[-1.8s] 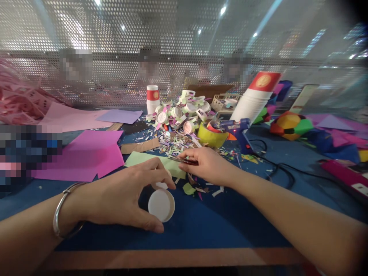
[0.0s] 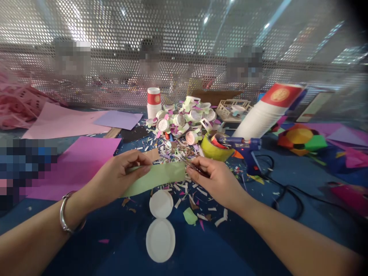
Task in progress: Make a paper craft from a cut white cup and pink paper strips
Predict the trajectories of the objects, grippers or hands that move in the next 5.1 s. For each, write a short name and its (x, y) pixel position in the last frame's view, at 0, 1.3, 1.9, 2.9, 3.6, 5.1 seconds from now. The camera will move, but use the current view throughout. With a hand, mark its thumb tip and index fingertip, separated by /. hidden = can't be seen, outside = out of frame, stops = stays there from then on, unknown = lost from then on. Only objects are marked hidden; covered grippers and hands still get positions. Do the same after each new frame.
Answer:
light green paper strip: (156, 177) (151, 162) (153, 169) (151, 179) (150, 176) (159, 176)
dark red thread snips: (197, 169) (196, 188) (195, 182) hidden hidden hidden
left hand: (152, 166)/(150, 167) (146, 155)/(142, 158) (150, 159)/(145, 163) (149, 165)/(145, 170) (135, 153)/(133, 152) (147, 185)/(151, 190)
right hand: (187, 169)/(190, 174) (192, 192)/(191, 184) (198, 184)/(204, 183) (190, 181)/(184, 183) (185, 181)/(179, 184) (175, 178)/(178, 183)

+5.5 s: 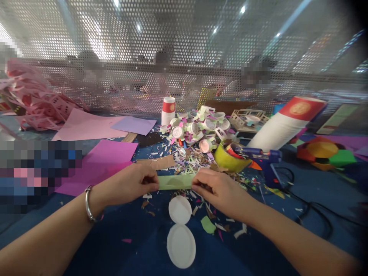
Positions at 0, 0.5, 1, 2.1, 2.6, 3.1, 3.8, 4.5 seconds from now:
white paper cup base with rim: (181, 246) (181, 246) (181, 246) (181, 246) (181, 246) (181, 246) (168, 251) (166, 211)
white round paper cup bottom: (180, 210) (180, 210) (180, 210) (180, 210) (180, 210) (180, 210) (189, 214) (190, 219)
left hand: (159, 185)/(155, 192) (153, 180)/(146, 186) (152, 181)/(146, 187) (148, 180)/(141, 187) (150, 177)/(141, 184) (190, 269)/(191, 226) outside/(183, 224) (164, 222)/(175, 203)
right hand: (195, 185)/(196, 191) (194, 183)/(198, 188) (193, 181)/(196, 184) (194, 178)/(197, 183) (206, 172)/(209, 178) (210, 224)/(206, 219) (201, 210)/(195, 206) (199, 207)/(190, 199)

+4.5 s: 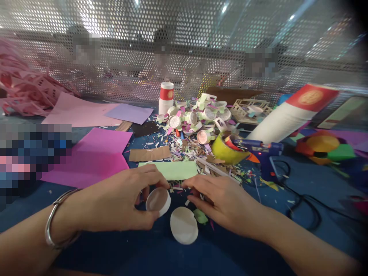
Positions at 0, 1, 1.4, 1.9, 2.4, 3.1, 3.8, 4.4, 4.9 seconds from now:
white paper cup base with rim: (158, 202) (157, 193) stops
light green paper strip: (170, 170) (170, 170) (170, 170) (170, 170) (186, 192) (185, 189) stops
small magenta paper piece: (116, 163) (116, 163) (114, 167) (112, 172) (130, 205) outside (174, 260) (174, 250) (170, 249)
left hand: (154, 212)/(167, 194) (135, 149)/(141, 146) unknown
right hand: (192, 198)/(183, 190) (192, 182)/(194, 186) (202, 173)/(204, 178) (203, 174)/(205, 179) (188, 249)/(178, 235) outside outside (193, 270)/outside (191, 256)/(195, 269)

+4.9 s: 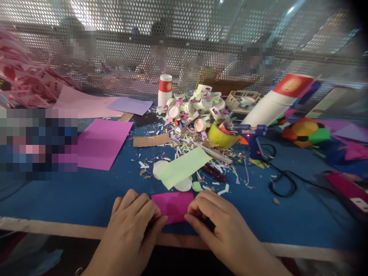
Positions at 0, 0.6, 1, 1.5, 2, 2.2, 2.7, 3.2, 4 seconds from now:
small magenta paper piece: (173, 207) (174, 207) (173, 205) (173, 204) (175, 205) (174, 205) (174, 207) (174, 209) (174, 147)
left hand: (161, 215)/(155, 225) (157, 213)/(156, 220) (168, 230)/(183, 219) (161, 231)/(179, 219) (170, 239)/(182, 217) (170, 240)/(182, 219) (145, 240)/(167, 223) (141, 235)/(160, 222) (175, 142)/(171, 146)
right hand: (190, 212)/(193, 221) (191, 211)/(194, 219) (191, 211)/(192, 219) (196, 217)/(186, 208) (200, 234)/(188, 217) (204, 235)/(191, 216) (208, 236)/(195, 213) (204, 222)/(196, 209) (207, 170)/(202, 173)

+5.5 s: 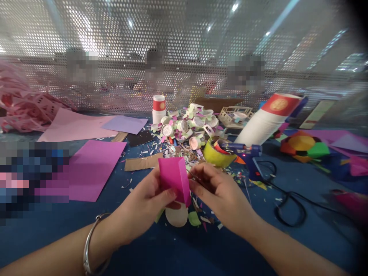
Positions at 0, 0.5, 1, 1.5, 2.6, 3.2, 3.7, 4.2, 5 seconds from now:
small magenta paper piece: (174, 180) (177, 183) (169, 190) (167, 189) (174, 201) (173, 198) stops
dark red thread snips: (198, 179) (195, 178) (187, 183) (189, 184) stops
left hand: (182, 188)/(183, 176) (187, 194)/(187, 179) (179, 177)/(180, 186) (180, 178)/(174, 194) (180, 181)/(176, 183) (173, 173)/(167, 183) (179, 180)/(174, 180) (180, 185)/(171, 182) (176, 177)/(165, 163)
right hand: (188, 180)/(190, 180) (183, 182)/(185, 185) (178, 189)/(182, 196) (179, 194)/(182, 197) (179, 191)/(180, 196) (182, 191)/(183, 194) (180, 189)/(185, 198) (179, 193)/(188, 204) (181, 192)/(189, 203)

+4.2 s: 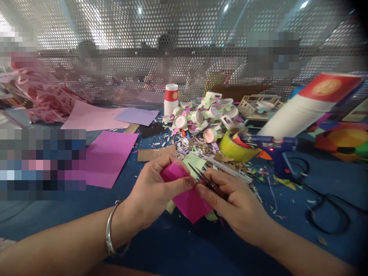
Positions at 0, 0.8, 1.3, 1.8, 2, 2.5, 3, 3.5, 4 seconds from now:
small magenta paper piece: (187, 193) (188, 192) (188, 187) (186, 187) (190, 198) (191, 199) (190, 199) (191, 188) (187, 180)
dark red thread snips: (206, 181) (208, 179) (209, 174) (208, 175) (206, 179) (207, 180) (205, 180) (211, 174) (210, 175)
left hand: (199, 178)/(188, 174) (195, 169)/(181, 154) (191, 168)/(191, 176) (188, 164)/(185, 173) (195, 175)/(189, 178) (191, 168)/(191, 183) (191, 168)/(188, 182) (203, 185)/(204, 184) (195, 171)/(197, 175)
right hand: (197, 186)/(206, 198) (199, 185)/(207, 197) (199, 181)/(200, 187) (196, 183)/(201, 191) (196, 186)/(202, 195) (196, 186)/(202, 195) (196, 187)/(202, 197) (199, 180)/(204, 189) (199, 179)/(205, 189)

